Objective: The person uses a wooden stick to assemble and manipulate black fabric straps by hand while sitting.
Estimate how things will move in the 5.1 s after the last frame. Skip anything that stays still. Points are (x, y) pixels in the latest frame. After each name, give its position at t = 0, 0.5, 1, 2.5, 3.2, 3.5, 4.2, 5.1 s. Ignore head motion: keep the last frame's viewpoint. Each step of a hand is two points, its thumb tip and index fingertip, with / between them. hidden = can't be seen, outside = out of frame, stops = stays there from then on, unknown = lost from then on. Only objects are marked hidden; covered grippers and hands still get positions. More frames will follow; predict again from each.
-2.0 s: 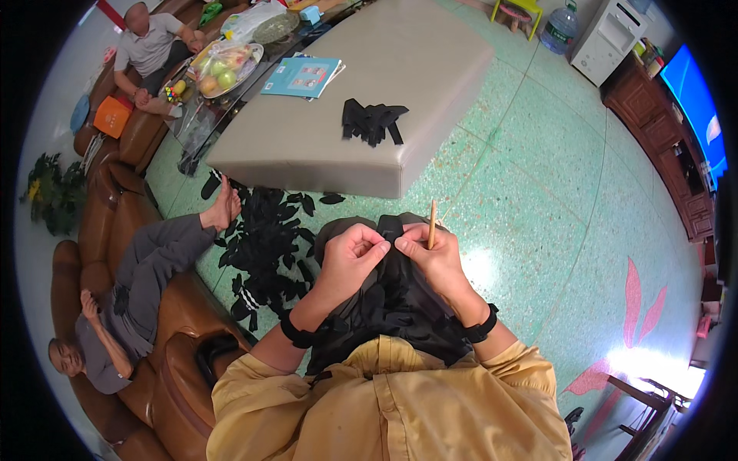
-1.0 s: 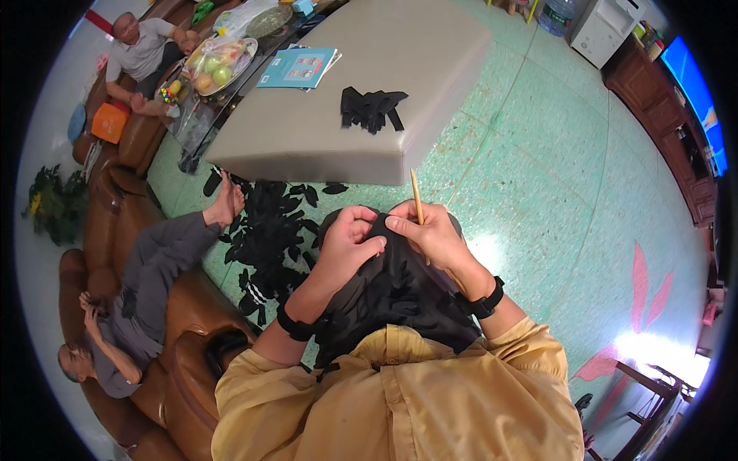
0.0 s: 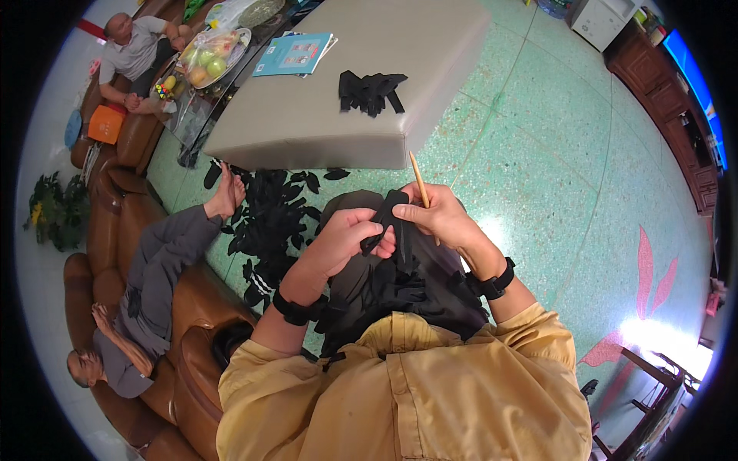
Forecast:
wooden stick: (424, 197) (418, 205) (424, 202) (432, 209) (432, 208) (426, 201) (411, 222) (423, 221)
black fabric strap: (392, 207) (393, 215) (398, 219) (398, 203) (399, 199) (402, 209) (364, 180) (382, 212)
left hand: (380, 228)/(390, 229) (382, 234)/(390, 243) (379, 254)/(393, 229) (379, 218)/(373, 215) (380, 217)/(374, 215) (387, 233)/(384, 222) (367, 204)/(368, 208) (385, 225)/(390, 223)
right hand: (394, 211)/(400, 208) (391, 225)/(397, 215) (395, 227)/(409, 223) (395, 210)/(400, 212) (395, 207)/(401, 214) (397, 228)/(402, 222) (387, 220)/(389, 232) (401, 233)/(402, 235)

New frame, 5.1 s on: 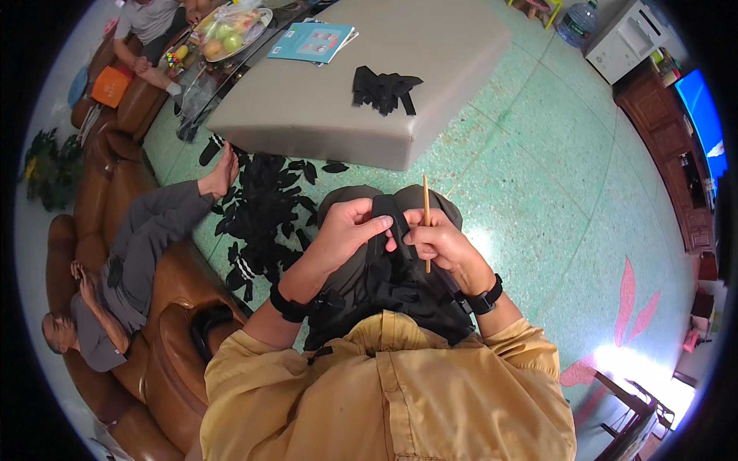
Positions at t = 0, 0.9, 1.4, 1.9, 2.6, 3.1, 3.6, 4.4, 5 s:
wooden stick: (427, 222) (427, 228) (421, 221) (426, 216) (429, 227) (425, 227) (427, 202) (419, 210) (424, 221)
black fabric strap: (387, 209) (379, 212) (370, 210) (371, 204) (365, 198) (372, 202) (393, 208) (359, 193) (330, 80)
left hand: (389, 222)/(393, 221) (390, 227)/(386, 237) (379, 216)/(382, 230) (381, 217)/(383, 223) (382, 216)/(378, 218) (365, 190)/(377, 206) (392, 245)/(388, 251) (353, 188)/(358, 193) (366, 253)/(354, 262)
right hand: (403, 232)/(404, 234) (399, 237)/(402, 243) (392, 236)/(397, 242) (397, 235)/(403, 240) (398, 226)/(394, 232) (399, 235)/(400, 247) (397, 217)/(420, 226) (405, 208)/(401, 209) (413, 229)/(411, 236)

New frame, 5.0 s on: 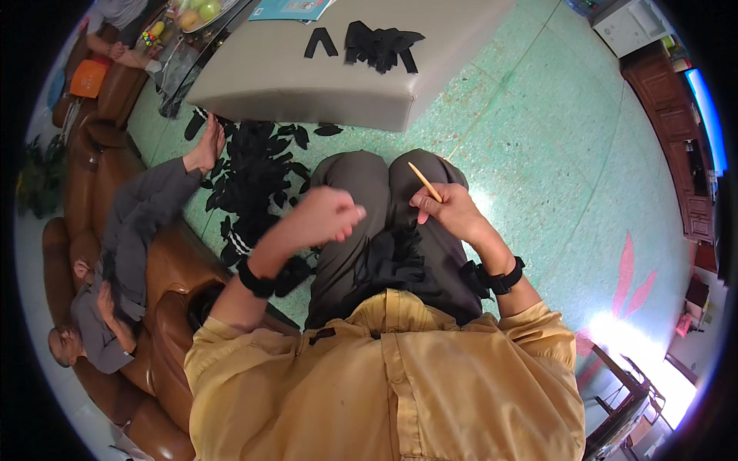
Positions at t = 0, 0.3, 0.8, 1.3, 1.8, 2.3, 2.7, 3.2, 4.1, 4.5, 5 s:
wooden stick: (430, 188) (414, 198) (410, 205) (391, 225) (400, 216) (400, 181) (411, 171) (396, 172) (403, 172) (401, 169) (397, 167)
black fabric strap: hidden (375, 232) (374, 205) (376, 189) (384, 181) (383, 158) (387, 161) (388, 159) (394, 154) (399, 147) (388, 148)
left hand: (366, 226)/(354, 235) (359, 237)/(353, 241) (366, 202)/(373, 202) (374, 199)/(362, 191) (377, 191)/(376, 167) (345, 155)/(352, 142) (364, 157)/(369, 155) (361, 149)/(366, 151) (389, 174)/(389, 152) (372, 145)/(378, 133) (380, 164)/(380, 146)
right hand: (418, 198)/(415, 204) (406, 220)/(403, 214) (382, 219)/(389, 193) (392, 208)/(406, 199) (402, 200)/(401, 186) (406, 195)/(418, 191) (404, 180)/(416, 190) (397, 181)/(404, 199) (403, 180)/(408, 195) (402, 180)/(411, 192) (397, 176)/(411, 185)

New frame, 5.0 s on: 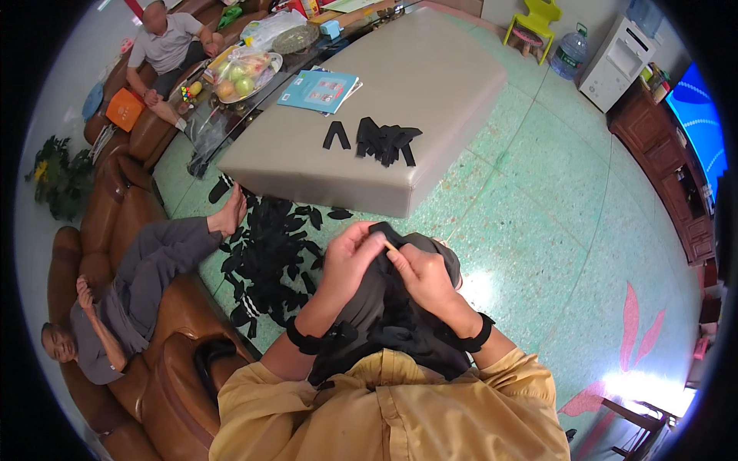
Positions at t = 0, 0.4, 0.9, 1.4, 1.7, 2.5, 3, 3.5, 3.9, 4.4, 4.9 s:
wooden stick: (393, 249) (393, 250) (396, 249) (429, 234) (421, 240) (425, 241) (426, 253) (428, 253) (430, 253) (432, 255) (420, 260)
black fabric strap: (386, 234) (386, 236) (383, 237) (395, 253) (393, 266) (396, 258) (390, 258) (390, 267) (394, 270) (392, 270) (389, 276)
left hand: (380, 247)/(381, 232) (370, 233)/(373, 227) (368, 235)/(366, 238) (381, 246)/(376, 250) (385, 254)/(379, 259) (388, 260)/(393, 246) (384, 257)/(386, 251) (384, 263)/(386, 255) stops
right hand: (392, 256)/(404, 264) (392, 257)/(404, 265) (396, 254)/(400, 272) (408, 245)/(409, 255) (399, 257)/(404, 261) (407, 250)/(407, 251) (406, 257)/(409, 254) (406, 260)/(403, 255) (405, 259)/(404, 255) (407, 263)/(403, 256) (402, 267)/(402, 258)

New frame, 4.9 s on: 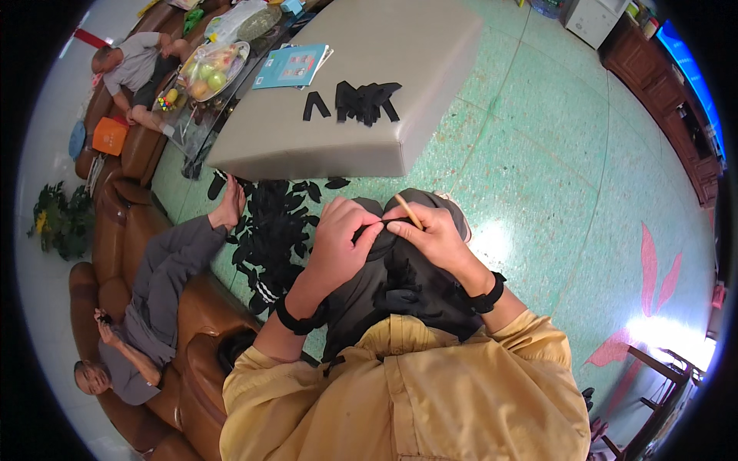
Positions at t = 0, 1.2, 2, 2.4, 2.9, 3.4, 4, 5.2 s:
wooden stick: (412, 214) (409, 226) (415, 235) (416, 215) (425, 195) (415, 198) (402, 223) (422, 240)
black fabric strap: (381, 236) (384, 234) (388, 245) (385, 238) (396, 229) (396, 226) (387, 233) (383, 236)
left hand: (378, 225)/(374, 220) (377, 224)/(378, 214) (378, 232)/(379, 223) (377, 228)/(381, 220) (380, 229)/(377, 229) (385, 226)/(374, 227) (374, 219)/(377, 221) (357, 229)/(363, 223)
right hand: (393, 225)/(392, 216) (395, 241)/(399, 231) (395, 241)/(395, 232) (407, 228)/(412, 228) (403, 214)/(406, 211) (394, 212)/(395, 201) (402, 228)/(399, 219) (409, 236)/(408, 223)

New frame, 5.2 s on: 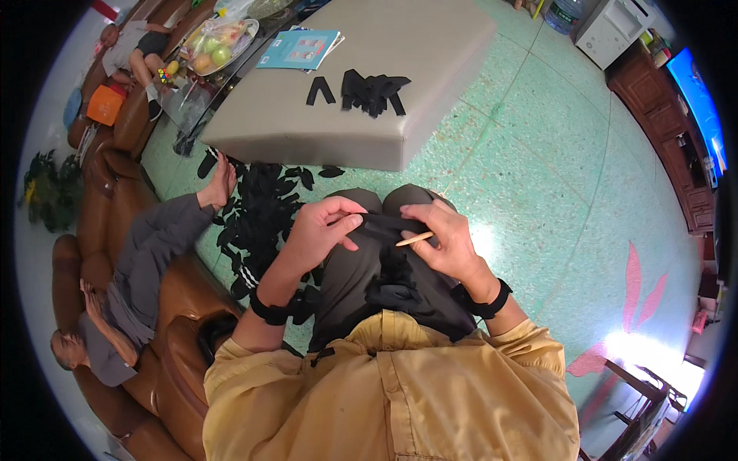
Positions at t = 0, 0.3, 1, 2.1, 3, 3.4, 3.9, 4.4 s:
wooden stick: (423, 236) (427, 264) (437, 276) (434, 260) (430, 221) (445, 221) (452, 207) (454, 215)
black fabric strap: (384, 228) (387, 248) (392, 258) (404, 237) (404, 229) (403, 230) (396, 218) (400, 235)
left hand: (357, 218)/(364, 213) (367, 233)/(374, 227) (373, 241)/(383, 241) (391, 245)/(389, 244) (375, 233)/(374, 234) (383, 234)/(381, 229) (376, 225)/(373, 222) (375, 229)/(374, 223)
right hand: (411, 231)/(411, 217) (414, 250)/(411, 239) (422, 253)/(418, 245) (425, 245)/(415, 236) (401, 232)/(403, 214) (406, 233)/(419, 217) (413, 220)/(417, 211) (409, 224)/(412, 222)

